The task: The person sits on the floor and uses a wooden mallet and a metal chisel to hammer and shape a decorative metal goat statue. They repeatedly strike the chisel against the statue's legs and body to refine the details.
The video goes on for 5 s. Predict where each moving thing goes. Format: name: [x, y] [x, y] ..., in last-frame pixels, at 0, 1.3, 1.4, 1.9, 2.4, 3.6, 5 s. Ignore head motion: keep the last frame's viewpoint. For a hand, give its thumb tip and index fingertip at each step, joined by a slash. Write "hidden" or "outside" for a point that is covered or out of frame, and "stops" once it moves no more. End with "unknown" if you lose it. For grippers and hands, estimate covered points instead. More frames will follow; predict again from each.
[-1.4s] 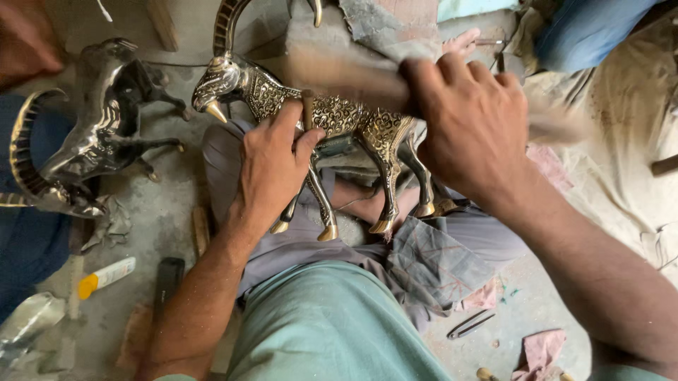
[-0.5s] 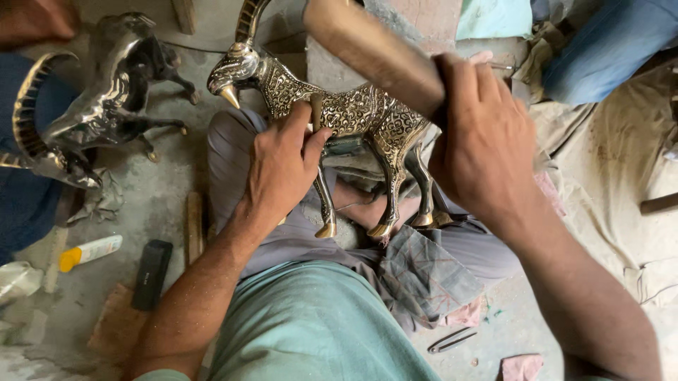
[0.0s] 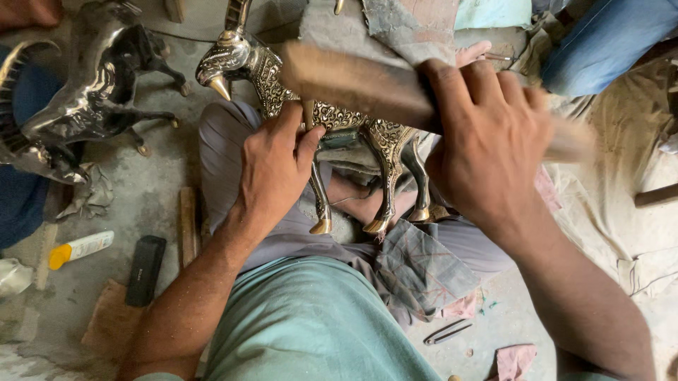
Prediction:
long wooden mallet: [436, 104] [434, 97] [429, 97] [410, 92] [432, 84] [450, 90] [393, 79]
small metal chisel: [308, 119] [304, 123] [302, 125] [296, 125] [293, 133] [300, 139] [302, 142]
left hand: [322, 130]/[304, 120] [317, 135]/[299, 127] [315, 133]/[295, 129] [313, 136]/[294, 131] [309, 139]/[293, 138] [317, 146]/[298, 148] [320, 153]/[301, 153]
right hand: [456, 118]/[433, 61] [440, 101]/[428, 72] [441, 105]/[418, 64] [428, 103]/[412, 58] [414, 85]/[387, 52] [415, 83]/[404, 60] [435, 84]/[407, 45]

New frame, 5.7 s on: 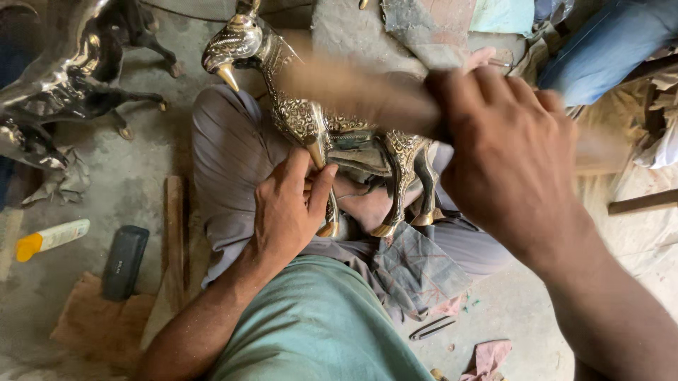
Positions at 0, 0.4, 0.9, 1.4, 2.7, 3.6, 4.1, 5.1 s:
long wooden mallet: [445, 111] [422, 101] [391, 113] [378, 107] [469, 129] [478, 130] [511, 191] [561, 168]
small metal chisel: [318, 157] [320, 158] [317, 171] [314, 177] [325, 177] [326, 183] [290, 169] [407, 134]
left hand: [334, 168]/[315, 167] [337, 169]/[317, 170] [338, 183]/[318, 183] [331, 187]/[315, 188] [340, 188]/[321, 187] [344, 193]/[328, 189] [307, 176]/[295, 173] [418, 156]/[417, 130]
right hand: [474, 125]/[444, 83] [457, 119]/[437, 72] [429, 126]/[424, 88] [440, 129]/[421, 89] [464, 129]/[439, 99] [458, 131]/[438, 116] [498, 212]/[514, 184] [513, 191]/[567, 161]

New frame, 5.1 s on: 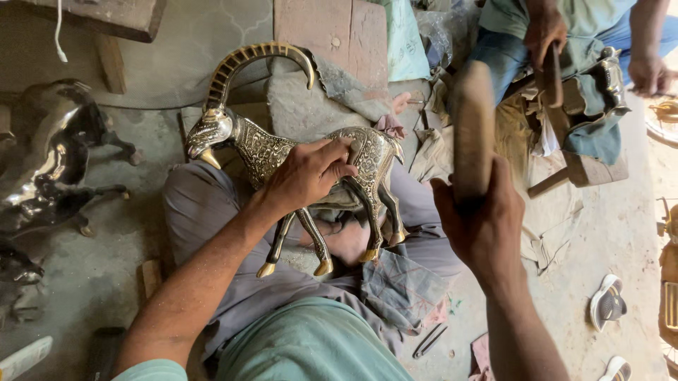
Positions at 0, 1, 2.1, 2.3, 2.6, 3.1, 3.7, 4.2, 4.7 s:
long wooden mallet: [472, 159] [443, 178] [430, 177] [471, 175] [466, 167] [434, 192] [423, 218] [446, 156] [419, 137]
small metal chisel: [344, 157] [354, 170] [357, 171] [361, 170] [353, 161] [357, 168] [328, 138] [313, 152] [317, 151]
left hand: [359, 173]/[352, 151] [357, 182]/[360, 166] [358, 182]/[363, 166] [360, 182]/[362, 166] [358, 179]/[360, 160] [348, 172]/[371, 162] [340, 150]/[330, 134] [328, 164]/[318, 151] [326, 161]/[319, 148]
right hand: [442, 186]/[476, 153] [430, 196]/[456, 175] [431, 188]/[447, 179] [419, 181]/[444, 169] [431, 183]/[468, 174] [430, 198]/[441, 183] [401, 239]/[425, 213] [439, 185]/[469, 125] [449, 160]/[435, 123]

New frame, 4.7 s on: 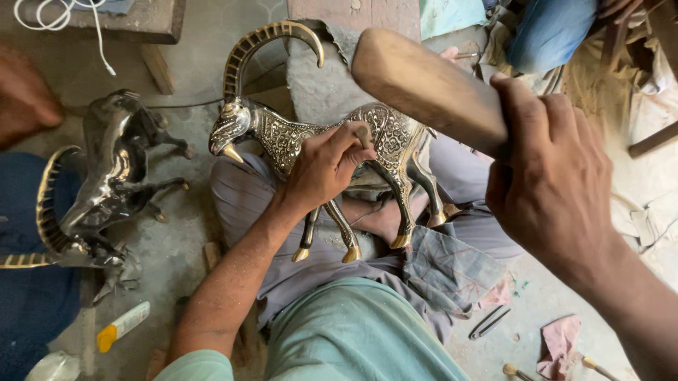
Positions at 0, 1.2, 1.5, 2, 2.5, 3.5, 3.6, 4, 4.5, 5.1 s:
long wooden mallet: [477, 116] [474, 133] [489, 136] [498, 145] [502, 149] [501, 169] [473, 183] [489, 180] [468, 166] [455, 169]
small metal chisel: [363, 141] [370, 140] [374, 140] [380, 145] [378, 148] [376, 156] [379, 157] [378, 155] [377, 157] [376, 151]
left hand: [373, 151]/[365, 137] [375, 157]/[378, 132] [371, 158]/[370, 136] [373, 162]/[377, 139] [372, 165]/[377, 144] [371, 167]/[376, 145] [366, 169]/[375, 149] [368, 169]/[371, 147] [369, 172]/[373, 148] [374, 172]/[371, 152]
right hand: [518, 140]/[497, 98] [497, 157]/[486, 127] [496, 172]/[492, 131] [500, 175]/[491, 137] [497, 181]/[495, 144] [482, 197]/[490, 161] [476, 198]/[494, 164] [477, 207]/[485, 161] [459, 206]/[469, 159] [462, 200]/[476, 150]

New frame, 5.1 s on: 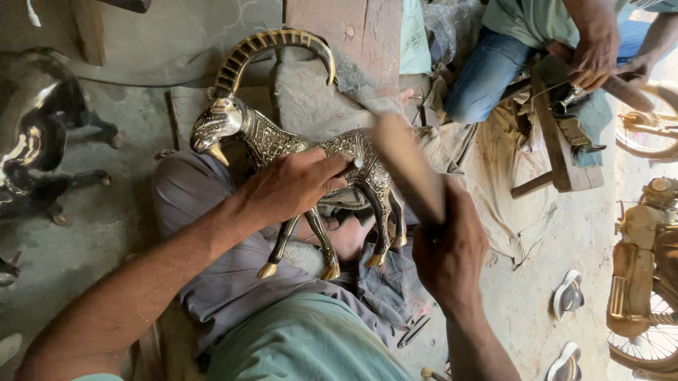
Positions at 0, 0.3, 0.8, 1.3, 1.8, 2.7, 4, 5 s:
long wooden mallet: [424, 193] [415, 191] [424, 185] [414, 137] [414, 138] [376, 148] [394, 161] [336, 156]
small metal chisel: [350, 167] [347, 171] [343, 165] [307, 143] [288, 151] [257, 175] [258, 192] [256, 198]
left hand: [347, 187]/[344, 168] [343, 187]/[354, 161] [339, 179]/[340, 160] [307, 164]/[300, 147] [299, 166]/[282, 153] [275, 180]/[260, 177] [271, 194]/[260, 196] [273, 201]/[268, 203]
right hand: [426, 221]/[444, 178] [432, 219]/[440, 176] [433, 203]/[438, 165] [424, 163]/[420, 125] [416, 139]/[401, 112] [386, 149]/[370, 121] [366, 143]/[343, 134] [360, 151]/[340, 137]

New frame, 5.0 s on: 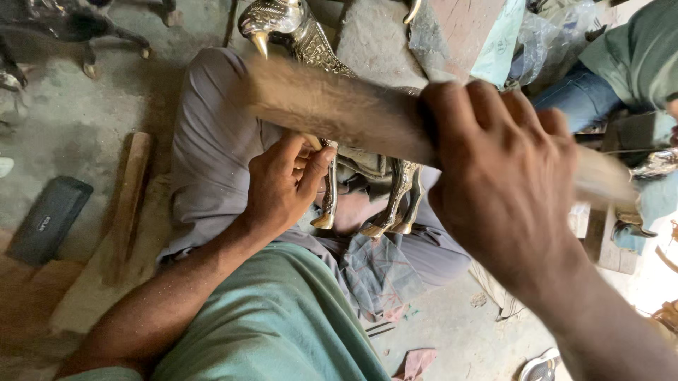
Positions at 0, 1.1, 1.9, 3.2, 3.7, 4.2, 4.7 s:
long wooden mallet: [434, 129] [424, 143] [484, 169] [503, 182] [495, 230] [430, 280] [494, 263]
small metal chisel: [315, 143] [320, 161] [329, 173] [202, 99] [218, 59] [534, 156] [499, 176]
engraved brass goat statue: [350, 101] [350, 101] [350, 101] [368, 149] [387, 148] stops
left hand: [331, 153]/[323, 153] [336, 172]/[327, 165] [340, 186]/[331, 182] [217, 112]/[214, 111] [242, 95]/[230, 64] [514, 173]/[539, 148] [482, 174]/[515, 177]
right hand: [464, 134]/[450, 110] [468, 146]/[459, 134] [462, 147]/[468, 141] [453, 175]/[482, 176] [466, 223]/[481, 231] [404, 279]/[434, 276] [467, 268]/[510, 270]

